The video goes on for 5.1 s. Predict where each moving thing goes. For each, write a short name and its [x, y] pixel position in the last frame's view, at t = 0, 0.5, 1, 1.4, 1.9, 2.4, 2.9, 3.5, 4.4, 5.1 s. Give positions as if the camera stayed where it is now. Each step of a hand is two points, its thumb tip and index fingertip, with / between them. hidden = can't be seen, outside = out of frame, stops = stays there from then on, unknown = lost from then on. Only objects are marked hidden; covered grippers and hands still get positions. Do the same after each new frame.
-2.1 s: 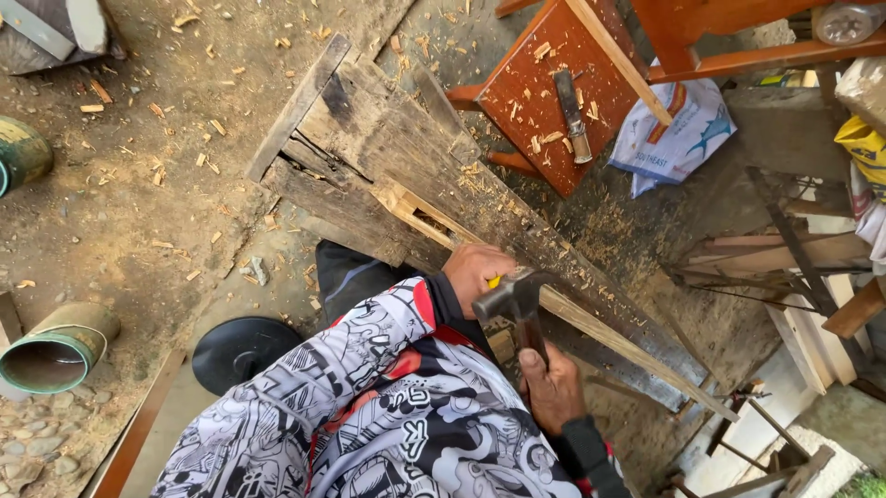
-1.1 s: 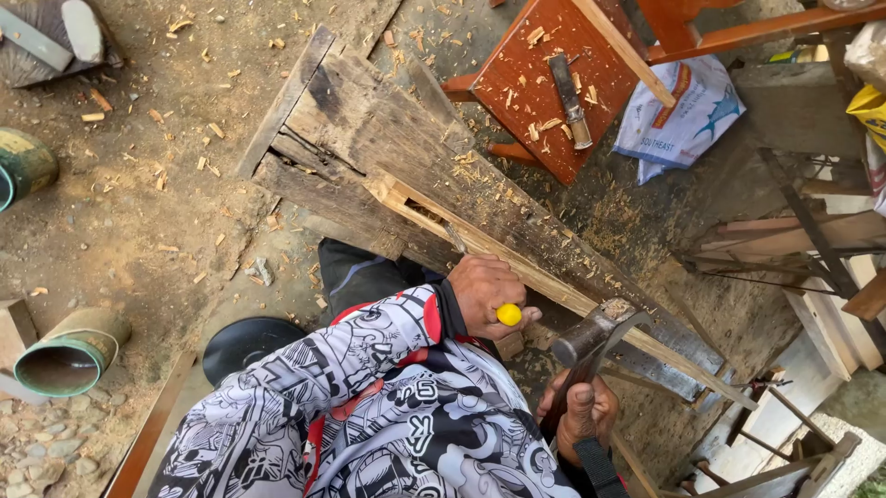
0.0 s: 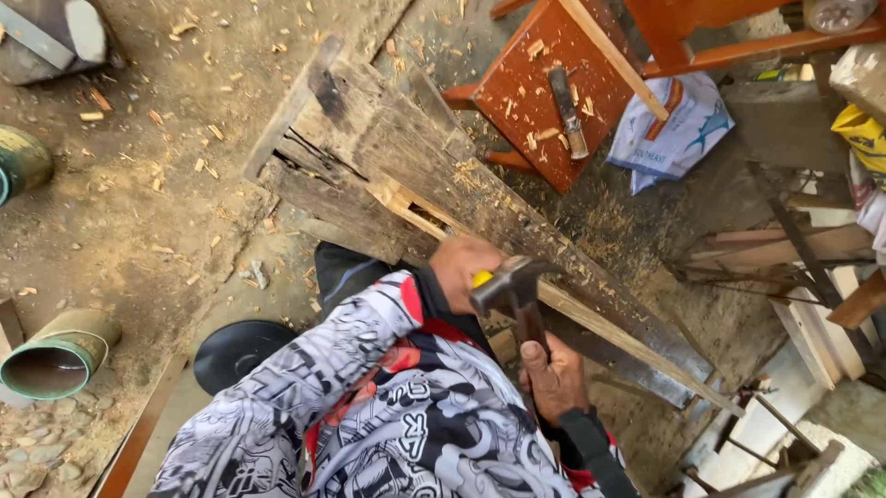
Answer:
yellow-handled chisel: [471, 270] [538, 314] [401, 208] [388, 191] [393, 189] [377, 177] [382, 179] [378, 183] [356, 175] [385, 196]
claw hammer with wooden handle: [530, 328] [637, 353] [619, 315] [599, 282] [518, 210] [416, 52] [380, 27] [386, 103] [603, 179] [518, 184]
left hand: [505, 282]/[487, 278] [579, 326]/[538, 319] [417, 168]/[399, 192] [405, 150]/[393, 173] [416, 154]/[407, 174] [400, 140]/[391, 164] [397, 146]/[390, 165] [394, 149]/[388, 160] [346, 124]/[354, 150] [391, 152]/[389, 179]
right hand: [528, 345]/[519, 348] [602, 350]/[600, 363] [591, 325]/[603, 334] [570, 303]/[584, 309] [519, 249]/[537, 236] [439, 136]/[467, 98] [399, 75]/[418, 53] [452, 162]/[450, 135] [591, 240]/[606, 230] [533, 239]/[530, 213]

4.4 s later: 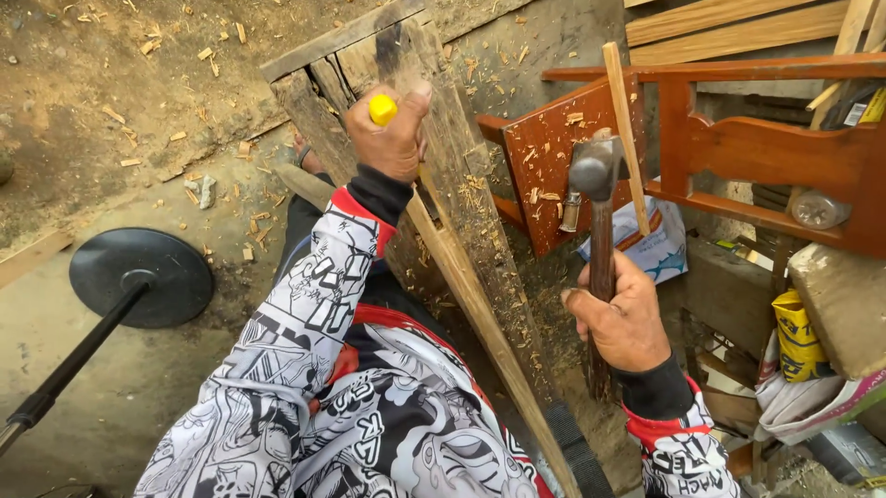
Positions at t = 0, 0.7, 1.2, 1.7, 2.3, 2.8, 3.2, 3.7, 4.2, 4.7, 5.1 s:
yellow-handled chisel: [397, 140] [410, 173] [401, 156] [412, 172] [406, 184] [401, 171] [416, 179] [424, 187] [420, 187] [420, 202] [413, 190]
claw hammer with wooden handle: [601, 249] [538, 215] [483, 116] [553, 29] [469, 179] [534, 198] [518, 193] [523, 160] [478, 131] [458, 135] [639, 169]
left hand: [416, 92]/[408, 119] [438, 138]/[421, 161] [435, 130]/[421, 136] [441, 153]/[425, 171] [444, 162]/[439, 158] [440, 156]/[423, 178] [454, 165]/[434, 181] [462, 175]/[451, 182] [456, 180]/[440, 187] [454, 185]/[439, 197] [450, 196]/[426, 203]
right hand: [568, 296]/[584, 292] [529, 267]/[536, 245] [508, 183]/[520, 154] [529, 112]/[532, 74] [503, 228]/[504, 203] [528, 253]/[533, 237] [519, 247]/[519, 224] [527, 219]/[532, 196] [524, 193]/[541, 172] [511, 187]/[513, 153] [563, 223]/[588, 214]

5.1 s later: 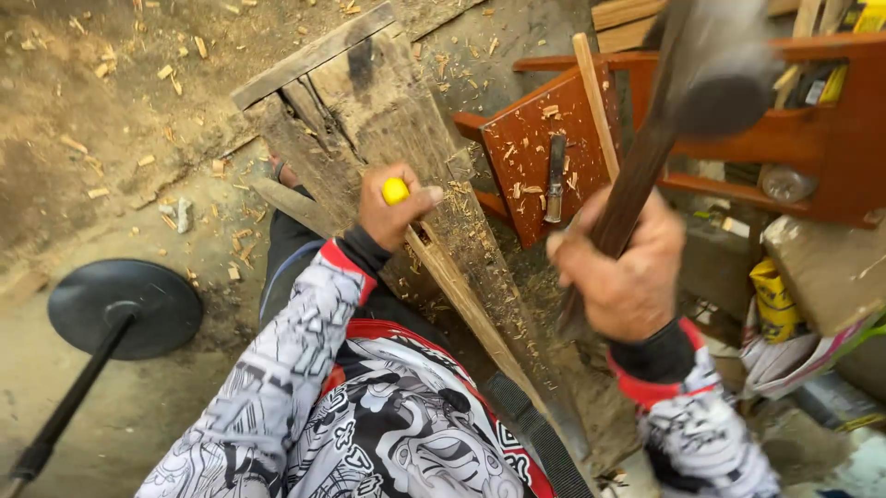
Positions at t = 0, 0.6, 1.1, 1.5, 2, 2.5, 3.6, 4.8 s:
yellow-handled chisel: [401, 202] [492, 311] [470, 317] [462, 308] [452, 284] [435, 282] [430, 269] [468, 303]
claw hammer with wooden handle: [637, 180] [570, 390] [530, 440] [504, 447] [490, 431] [452, 347] [476, 435] [507, 447]
left hand: [440, 204]/[417, 212] [518, 332]/[500, 318] [496, 366]/[486, 348] [497, 358]/[475, 337] [487, 315]/[463, 303] [458, 307]/[460, 293] [453, 315]/[451, 301] [506, 348]/[478, 331]
right hand: [561, 238]/[586, 229] [539, 392]/[553, 392] [500, 427]/[508, 435] [473, 434]/[486, 440] [485, 425]/[465, 405] [451, 356]/[440, 354] [482, 440]/[452, 443] [511, 452]/[484, 444]

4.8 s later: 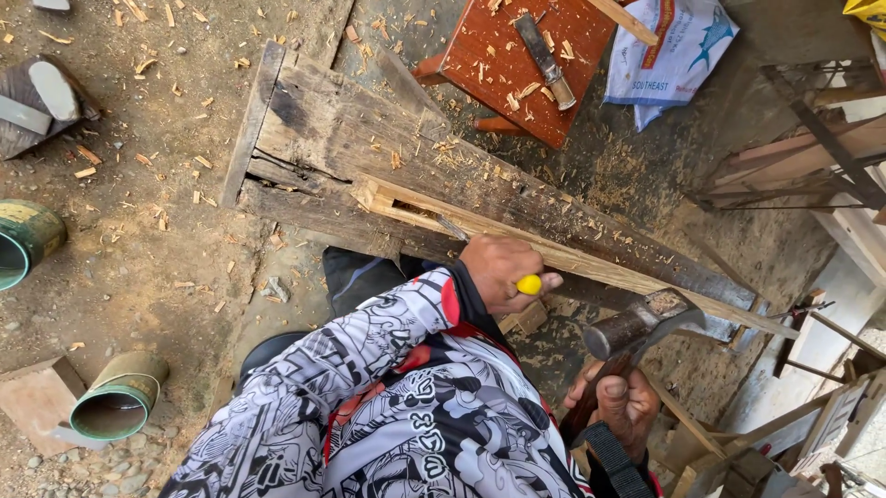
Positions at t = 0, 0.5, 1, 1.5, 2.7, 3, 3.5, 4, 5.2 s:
yellow-handled chisel: [496, 260] [475, 254] [364, 199] [489, 268] [419, 234] [393, 241] [397, 200] [370, 186] [372, 214]
claw hammer with wooden handle: [613, 369] [579, 351] [574, 322] [594, 354] [529, 318] [573, 322] [630, 286] [597, 251] [492, 190]
left hand: [556, 282]/[522, 280] [522, 259]/[491, 261] [378, 179]/[372, 200] [538, 300]/[524, 293] [458, 242]/[440, 243] [425, 219]/[402, 230] [385, 168]/[362, 174] [357, 151]/[341, 165] [401, 190]/[392, 203]
right hand: [616, 376]/[593, 374] [551, 351]/[548, 344] [571, 342]/[558, 354] [599, 360]/[578, 365] [520, 338]/[521, 342] [570, 336]/[558, 343] [602, 288]/[612, 300] [573, 273]/[586, 277] [487, 234]/[510, 213]

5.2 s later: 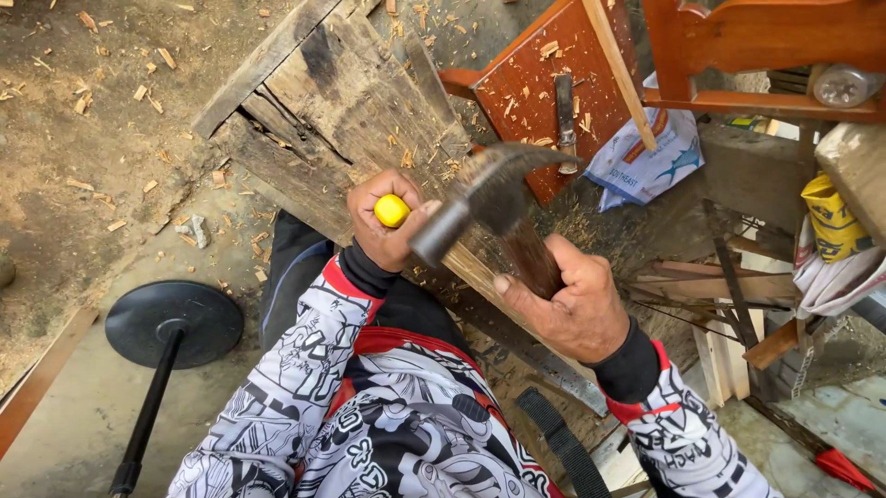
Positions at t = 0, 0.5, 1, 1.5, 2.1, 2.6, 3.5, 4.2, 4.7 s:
yellow-handled chisel: [393, 214] [404, 227] [385, 213] [395, 224] [366, 198] [399, 216] [390, 201] [379, 204] [371, 234]
claw hammer with wooden handle: [523, 246] [482, 222] [490, 206] [461, 243] [423, 204] [542, 269] [446, 212] [467, 217] [551, 249]
left hand: [434, 205]/[416, 213] [444, 221]/[427, 217] [420, 194]/[403, 208] [413, 176]/[425, 150] [395, 174]/[389, 178] [439, 197]/[418, 218] [417, 179]/[417, 188] [408, 179]/[408, 185] [405, 206]/[392, 229]
right hand: [503, 284]/[530, 273] [487, 269]/[512, 241] [492, 278]/[523, 228] [477, 282]/[514, 248] [442, 242]/[471, 214] [501, 311]/[515, 296] [511, 263]/[517, 219] [510, 284]/[518, 256] [534, 314]/[547, 306]

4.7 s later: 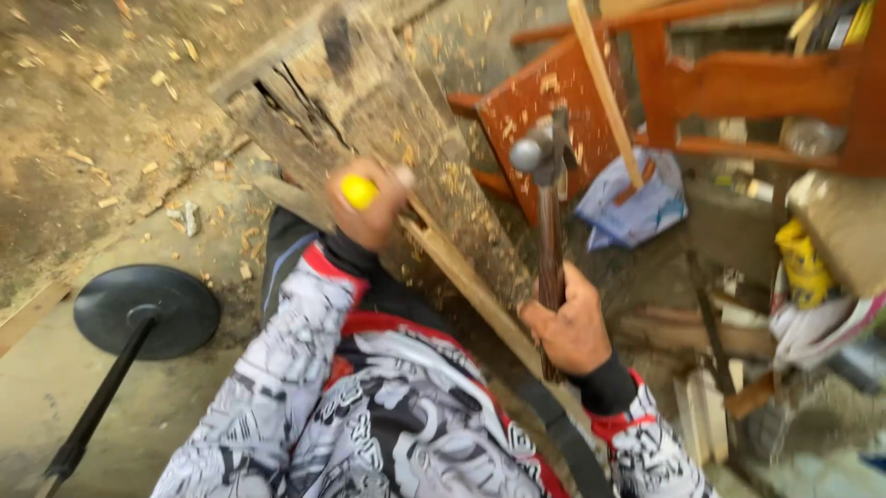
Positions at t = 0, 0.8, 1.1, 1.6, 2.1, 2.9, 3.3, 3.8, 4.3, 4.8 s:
yellow-handled chisel: [375, 201] [397, 189] [404, 196] [407, 192] [399, 182] [393, 182] [392, 183] [401, 204] [425, 230] [466, 313]
claw hammer with wooden handle: [548, 235] [518, 209] [584, 147] [647, 81] [551, 63] [447, 187] [516, 196] [487, 226] [496, 241] [495, 371]
left hand: [412, 175]/[396, 199] [435, 171]/[410, 189] [446, 184]/[419, 199] [443, 177]/[418, 194] [430, 163]/[411, 183] [431, 161]/[418, 163] [422, 165]/[400, 183] [411, 186]/[398, 199] [446, 217]/[419, 224] [499, 352]/[486, 333]
right hand: [527, 299]/[541, 291] [515, 282]/[528, 267] [542, 245]/[567, 219] [609, 151]/[631, 156] [536, 169]/[552, 121] [518, 221]/[521, 190] [499, 260]/[511, 247] [456, 259]/[475, 264] [476, 271]/[477, 271] [479, 360]/[479, 373]

